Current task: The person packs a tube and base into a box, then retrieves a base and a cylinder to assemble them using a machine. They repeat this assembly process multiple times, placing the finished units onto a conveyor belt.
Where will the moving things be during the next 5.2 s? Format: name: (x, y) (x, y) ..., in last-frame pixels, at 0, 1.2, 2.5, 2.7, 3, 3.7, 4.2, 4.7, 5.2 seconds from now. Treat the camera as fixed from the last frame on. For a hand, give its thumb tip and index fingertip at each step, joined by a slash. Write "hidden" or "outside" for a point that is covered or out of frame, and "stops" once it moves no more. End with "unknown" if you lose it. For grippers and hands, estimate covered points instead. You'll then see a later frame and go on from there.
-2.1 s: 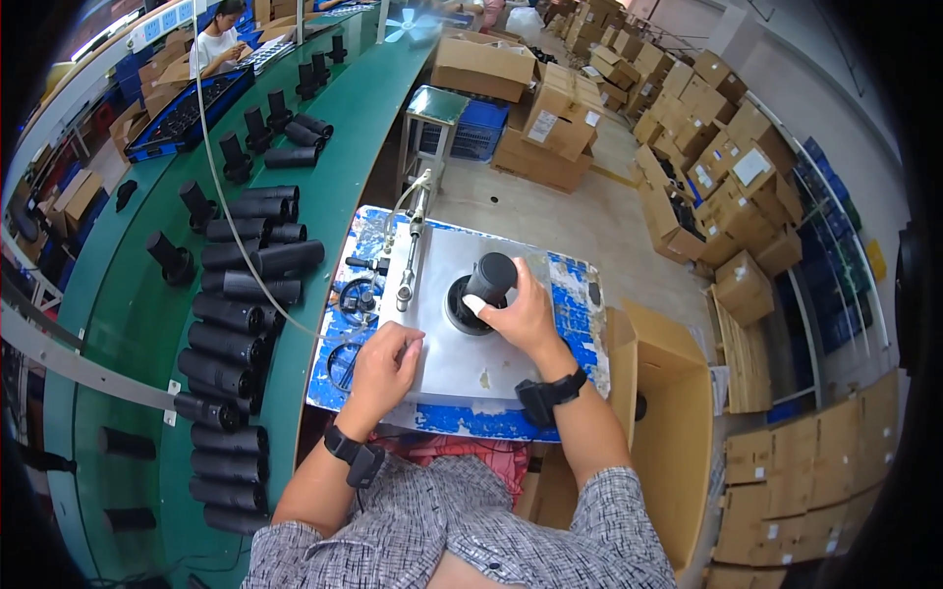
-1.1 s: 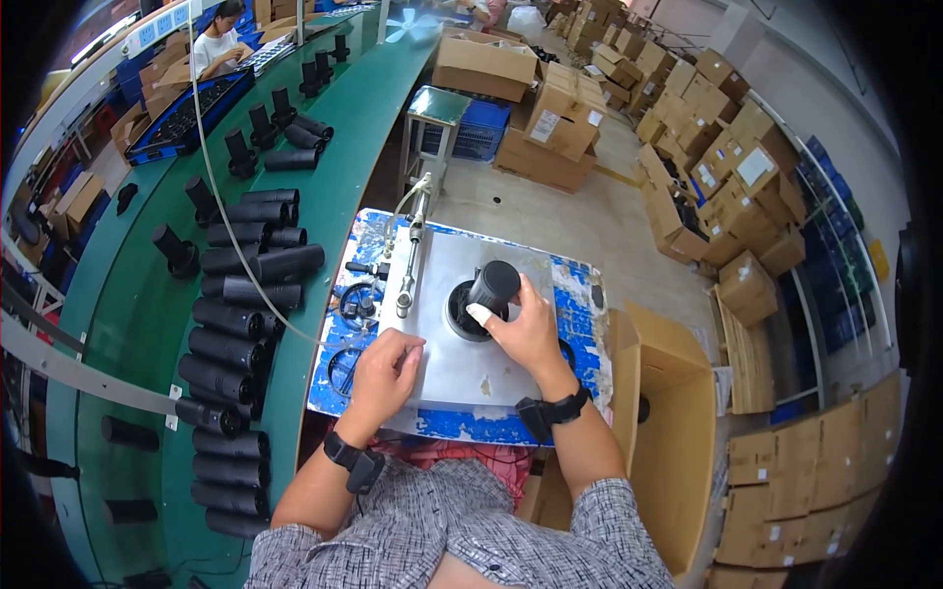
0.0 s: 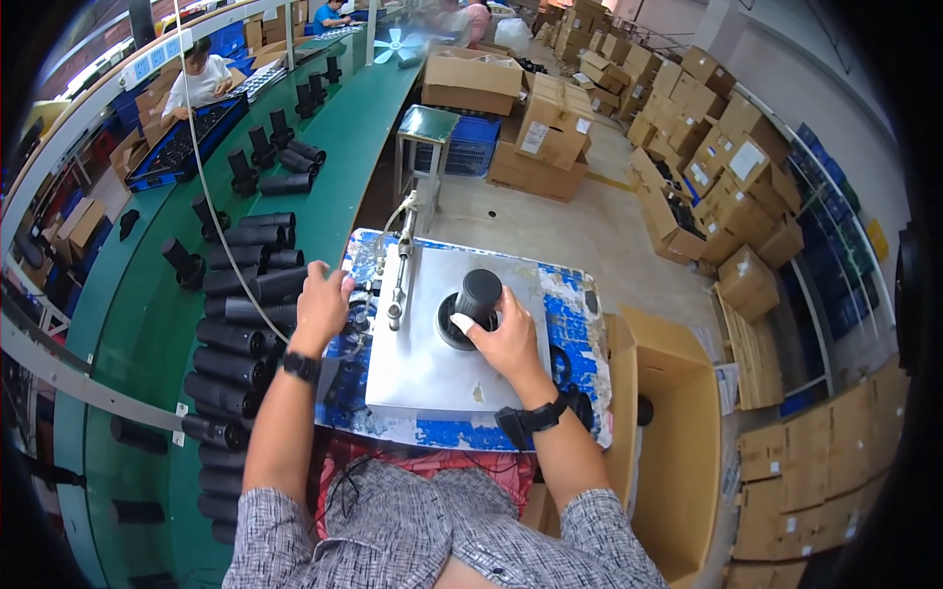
black tube with ring base: (473, 305) (153, 316) (195, 289) stops
black ring base: (576, 408) (570, 421) (483, 384) (462, 398) (446, 391) (466, 318) stops
left hand: (352, 291)/(342, 284) (151, 303)/(132, 287) (481, 410)/(483, 389) (462, 405)/(462, 384) (441, 398)/(435, 373) (462, 321)/(449, 301) (454, 325)/(445, 307) (345, 294)/(347, 279) (350, 270)/(351, 257)
right hand: (462, 323)/(488, 290) (564, 408)/(574, 399) (490, 430)/(490, 415) (504, 387)/(507, 362) (471, 392)/(475, 363) (475, 330)/(492, 305) (478, 330)/(489, 294) (464, 350)/(486, 297) (469, 352)/(485, 296)

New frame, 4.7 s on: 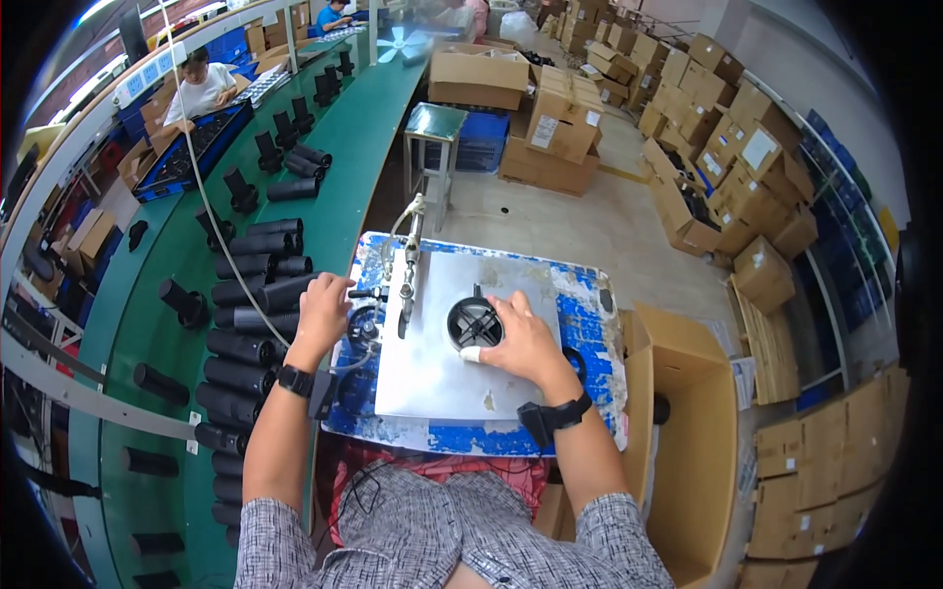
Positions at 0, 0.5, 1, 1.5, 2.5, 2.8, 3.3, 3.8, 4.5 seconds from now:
black tube: (161, 386) (161, 386) (161, 386) (161, 386) (163, 353) (232, 332) (512, 294) (489, 306) (491, 304)
left hand: (352, 301)/(354, 286) (356, 277)/(357, 264) (474, 359)/(477, 341) (478, 356)/(474, 343) (167, 337)/(153, 318) (303, 346)/(274, 288) (430, 365)/(425, 342) (423, 363)/(422, 350) (370, 300)/(370, 292)
right hand: (474, 357)/(496, 300) (479, 358)/(495, 300) (487, 319)/(494, 297) (499, 312)/(499, 303) (534, 383)/(540, 374) (453, 406)/(468, 360) (491, 309)/(512, 284) (472, 325)/(506, 292) (478, 330)/(501, 292)

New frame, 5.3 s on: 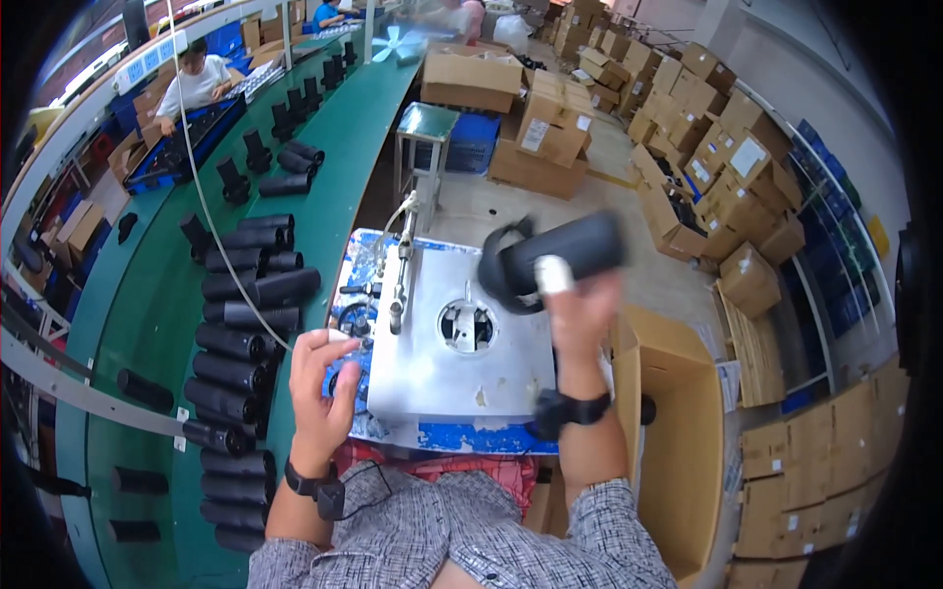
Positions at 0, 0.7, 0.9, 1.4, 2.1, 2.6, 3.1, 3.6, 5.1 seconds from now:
black ring base: (511, 268) (188, 295) (171, 310) (189, 309) stops
black tube: (566, 253) (162, 323) (157, 294) (171, 287) stops
black ring base: hidden hidden (556, 421) (568, 430) (515, 386) (450, 368) (467, 318) stops
left hand: (358, 359)/(351, 336) (212, 329)/(169, 309) (160, 295)/(141, 278) (145, 281)/(133, 260) (499, 389)/(500, 360) (445, 371)/(427, 345) (461, 323)/(444, 306) (395, 332)/(393, 315) (467, 354)/(469, 341)
right hand: (513, 290)/(531, 256) (496, 407)/(507, 389) (595, 411)/(603, 399) (585, 419)/(590, 408) (550, 386)/(554, 351) (462, 375)/(485, 341) (480, 325)/(495, 301) (462, 346)/(491, 300) (486, 315)/(491, 303)

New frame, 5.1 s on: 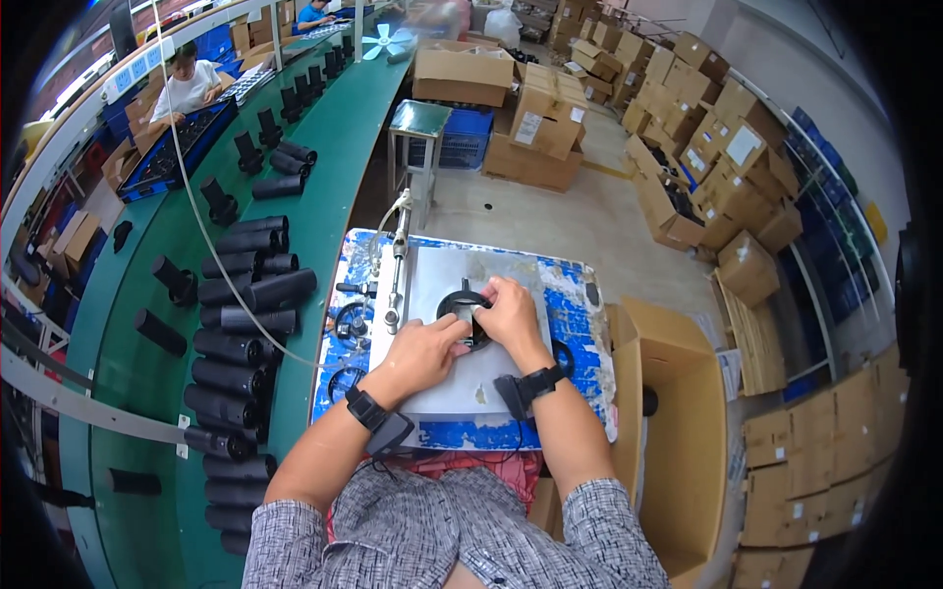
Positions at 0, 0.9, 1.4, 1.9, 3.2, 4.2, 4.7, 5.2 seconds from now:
black ring base: (463, 317) (466, 323) (466, 323) (466, 323) (459, 325) (460, 325) (471, 287) (151, 280)
black tube: (159, 331) (174, 316) (190, 300) (512, 291) (469, 300) (472, 301) (534, 276) (133, 258)
left hand: (464, 351)/(466, 337) (159, 305)/(148, 284) (224, 315)/(197, 267) (422, 379)/(424, 360) (421, 380)/(425, 372) (346, 287)/(337, 286) (379, 367)/(360, 319) (148, 250)/(125, 239)
right hand: (483, 310)/(488, 298) (522, 362)/(527, 356) (468, 375)/(477, 337) (483, 313)/(497, 284) (458, 322)/(479, 281) (456, 321)/(483, 285) (490, 308)/(525, 248) (465, 416)/(470, 378)

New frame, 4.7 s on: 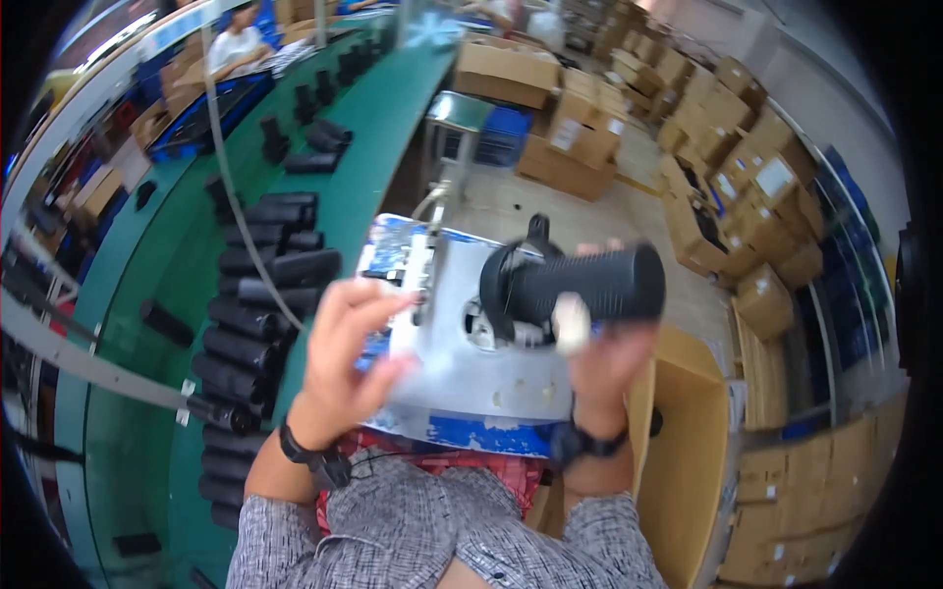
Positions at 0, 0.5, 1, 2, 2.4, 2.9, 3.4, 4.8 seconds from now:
black ring base: (516, 287) (196, 233) (230, 212) stops
black tube: (589, 286) (172, 208) (177, 255) (223, 196) stops
black ring base: (588, 376) (588, 376) (588, 376) (521, 365) (485, 355) (497, 311) (498, 321) (496, 319)
left hand: (415, 354)/(404, 302) (185, 202)/(161, 187) (172, 230)/(156, 215) (508, 364)/(509, 336) (478, 363)/(465, 330) (488, 320)/(477, 297) (434, 322)/(436, 302) (486, 350)/(497, 334)
right hand: (537, 311)/(578, 256) (488, 415)/(501, 378) (609, 421)/(612, 412) (547, 371)/(558, 332) (495, 363)/(519, 332) (508, 323)/(526, 300) (491, 345)/(522, 296) (513, 313)/(521, 299)

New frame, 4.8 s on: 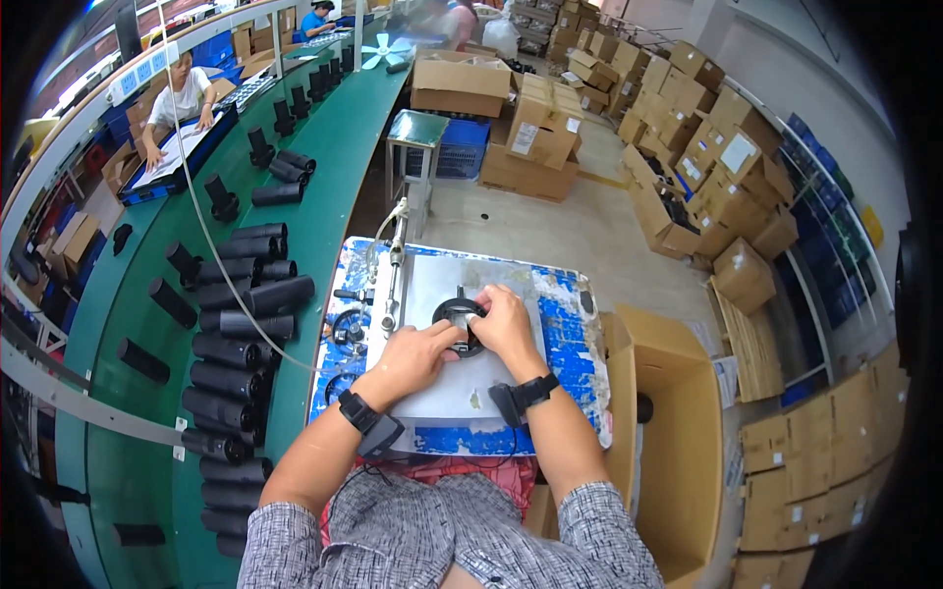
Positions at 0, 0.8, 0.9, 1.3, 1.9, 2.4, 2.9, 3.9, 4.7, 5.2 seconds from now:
black ring base: (458, 325) (453, 327) (453, 327) (453, 327) (453, 327) (458, 330) (456, 328) (456, 328) (351, 400) (140, 362)
black tube: (172, 303) (172, 303) (172, 303) (157, 298) (498, 305) (468, 302) (468, 305) (468, 305) (323, 381) (131, 348)
black valve lever: (346, 293) (346, 293) (346, 293) (346, 293) (346, 293) (346, 293) (346, 293) (347, 297) (308, 305) hidden
left hand: (452, 356)/(460, 340) (177, 275)/(173, 269) (172, 275)/(165, 264) (170, 296)/(167, 279) (418, 383)/(394, 333) (407, 373)/(405, 346) (406, 374)/(408, 353) (353, 297)/(345, 294) (343, 400)/(287, 341) (123, 328)/(111, 322)
right hand: (475, 317)/(481, 302) (523, 370)/(533, 360) (515, 375)/(524, 368) (506, 375)/(512, 370) (455, 333)/(474, 297) (450, 324)/(480, 295) (457, 334)/(471, 290) (451, 329)/(479, 298) (366, 404)/(362, 347) (589, 392)/(593, 373)

